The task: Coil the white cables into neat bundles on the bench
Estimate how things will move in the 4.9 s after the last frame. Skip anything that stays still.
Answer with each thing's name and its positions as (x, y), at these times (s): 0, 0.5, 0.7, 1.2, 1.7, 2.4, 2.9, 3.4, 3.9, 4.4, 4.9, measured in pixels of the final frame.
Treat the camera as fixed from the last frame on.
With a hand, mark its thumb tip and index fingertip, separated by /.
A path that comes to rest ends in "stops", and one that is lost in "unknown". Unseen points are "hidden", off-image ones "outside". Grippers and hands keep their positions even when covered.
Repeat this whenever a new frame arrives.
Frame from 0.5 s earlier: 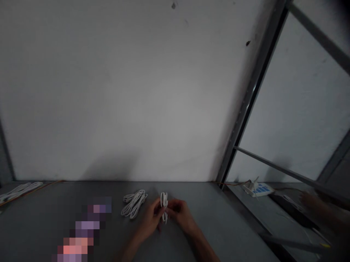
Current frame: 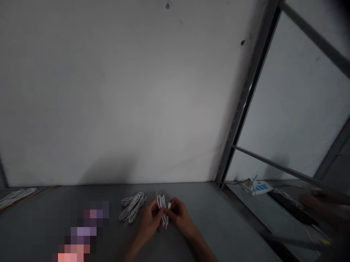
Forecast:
coiled white cable: (162, 210) (163, 209) (163, 210) (163, 211) (164, 213) (163, 214) (163, 218) stops
left hand: (168, 205)/(164, 211) (163, 204)/(162, 207) (160, 204)/(160, 209) (166, 207)/(165, 206) (164, 208)/(164, 209) (158, 197)/(160, 194) (165, 209)/(163, 215) (163, 211)/(163, 216) (162, 215)/(162, 221) (164, 211)/(165, 212) (162, 210)/(163, 212)
right hand: (164, 207)/(172, 210) (164, 209)/(169, 212) (164, 210)/(166, 214) (163, 212)/(164, 215) (163, 215)/(166, 217) (162, 216)/(166, 219) (161, 221)/(165, 225) (159, 223)/(164, 226) (163, 217)/(163, 226) (164, 217)/(162, 226) (165, 216)/(161, 223)

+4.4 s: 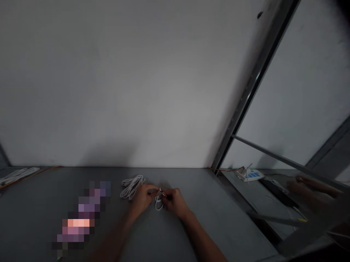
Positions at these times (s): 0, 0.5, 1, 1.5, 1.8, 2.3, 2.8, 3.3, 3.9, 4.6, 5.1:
coiled white cable: (159, 199) (159, 200) (160, 201) (160, 200) (160, 200) (160, 200) (160, 199) (162, 190) (165, 197) (162, 207) (150, 184)
left hand: (161, 192)/(162, 193) (159, 191)/(160, 193) (159, 193)/(161, 196) (159, 193)/(161, 195) (160, 195)/(163, 193) (158, 201)/(162, 198) (156, 198)/(158, 201) (159, 187)/(155, 194) (164, 192)/(159, 202) (168, 195)/(167, 201) (153, 177)/(154, 189)
right hand: (160, 197)/(158, 204) (162, 196)/(158, 202) (163, 197)/(160, 203) (163, 197)/(158, 201) (164, 196)/(161, 199) (164, 197)/(160, 196) (167, 193)/(164, 189) (168, 184)/(167, 183) (171, 179)/(171, 188) (171, 180)/(169, 187) (168, 191)/(165, 190)

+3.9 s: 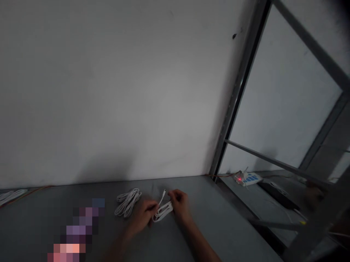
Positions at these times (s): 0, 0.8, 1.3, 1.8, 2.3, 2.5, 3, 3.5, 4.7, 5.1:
coiled white cable: (163, 210) (160, 221) (147, 197) (153, 199) (160, 201) (158, 198) (155, 197) (159, 198) (163, 198) (162, 197)
left hand: (161, 204)/(156, 216) (165, 208)/(165, 214) (150, 189)/(151, 202) unknown
right hand: (168, 190)/(169, 200) (168, 191)/(167, 198) (166, 203)/(164, 202) (166, 199)/(163, 200) (160, 199)/(161, 199) (164, 196)/(163, 195) (164, 197)/(163, 193) (160, 200)/(159, 205) (159, 205)/(158, 204) (157, 206)/(157, 204)

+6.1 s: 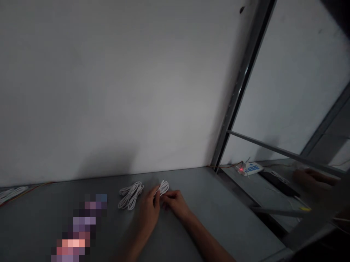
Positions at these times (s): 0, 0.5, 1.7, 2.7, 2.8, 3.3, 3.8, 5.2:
coiled white cable: (162, 189) (163, 191) (160, 194) (158, 197) (158, 198) stops
left hand: (159, 191)/(162, 186) (159, 192)/(163, 187) (161, 198)/(168, 194) (160, 197)/(166, 194) (160, 199)/(166, 199) (160, 201)/(165, 198) (159, 202)/(162, 204) (161, 200)/(164, 201)
right hand: (160, 196)/(159, 202) (160, 199)/(161, 207) (161, 192)/(160, 202) (164, 197)/(163, 200) (165, 198)/(162, 197) (163, 198)/(157, 196) (165, 198)/(160, 199) (167, 199)/(159, 195)

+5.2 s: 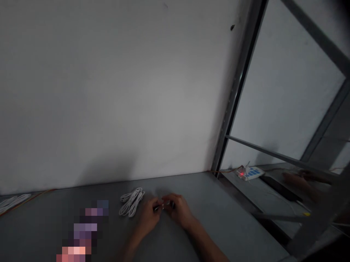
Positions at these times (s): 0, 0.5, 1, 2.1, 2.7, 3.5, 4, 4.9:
coiled white cable: (160, 207) (160, 208) (161, 210) (158, 207) (159, 205) (157, 201) (150, 202) (137, 198)
bunch of white cables: (132, 202) (132, 202) (132, 202) (132, 202) (132, 202) (132, 202) (132, 202) (146, 206)
left hand: (162, 207)/(165, 208) (163, 210)/(167, 211) (165, 209)/(168, 214) (163, 207)/(167, 209) (156, 210)/(158, 209) (154, 207)/(155, 209) (149, 206)/(152, 203) (135, 198)/(135, 199)
right hand: (167, 206)/(160, 202) (169, 207)/(161, 203) (169, 208)/(166, 204) (168, 204)/(166, 207) (171, 193)/(173, 199) (166, 200)/(168, 202) (167, 201)/(167, 204) (146, 217)/(148, 203)

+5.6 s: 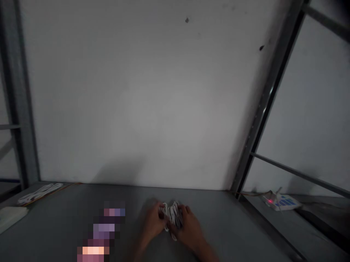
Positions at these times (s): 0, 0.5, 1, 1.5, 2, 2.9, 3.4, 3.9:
coiled white cable: (165, 213) (163, 214) (163, 214) (176, 213) (174, 217) (173, 216) (175, 210) (173, 212)
bunch of white cables: (174, 216) (178, 215) (186, 207) (192, 208) stops
left hand: (165, 218)/(166, 208) (160, 211)/(163, 207) (162, 214)/(162, 220) (177, 211)/(173, 217) (176, 211)/(171, 217) (170, 218)/(173, 223) (174, 216)/(177, 222) (176, 216)/(178, 217)
right hand: (171, 222)/(175, 210) (179, 217)/(181, 207) (187, 212)/(188, 205) (176, 209)/(171, 217) (171, 219)/(168, 223) (173, 215)/(166, 222) (175, 210)/(170, 221) (176, 209)/(176, 224)

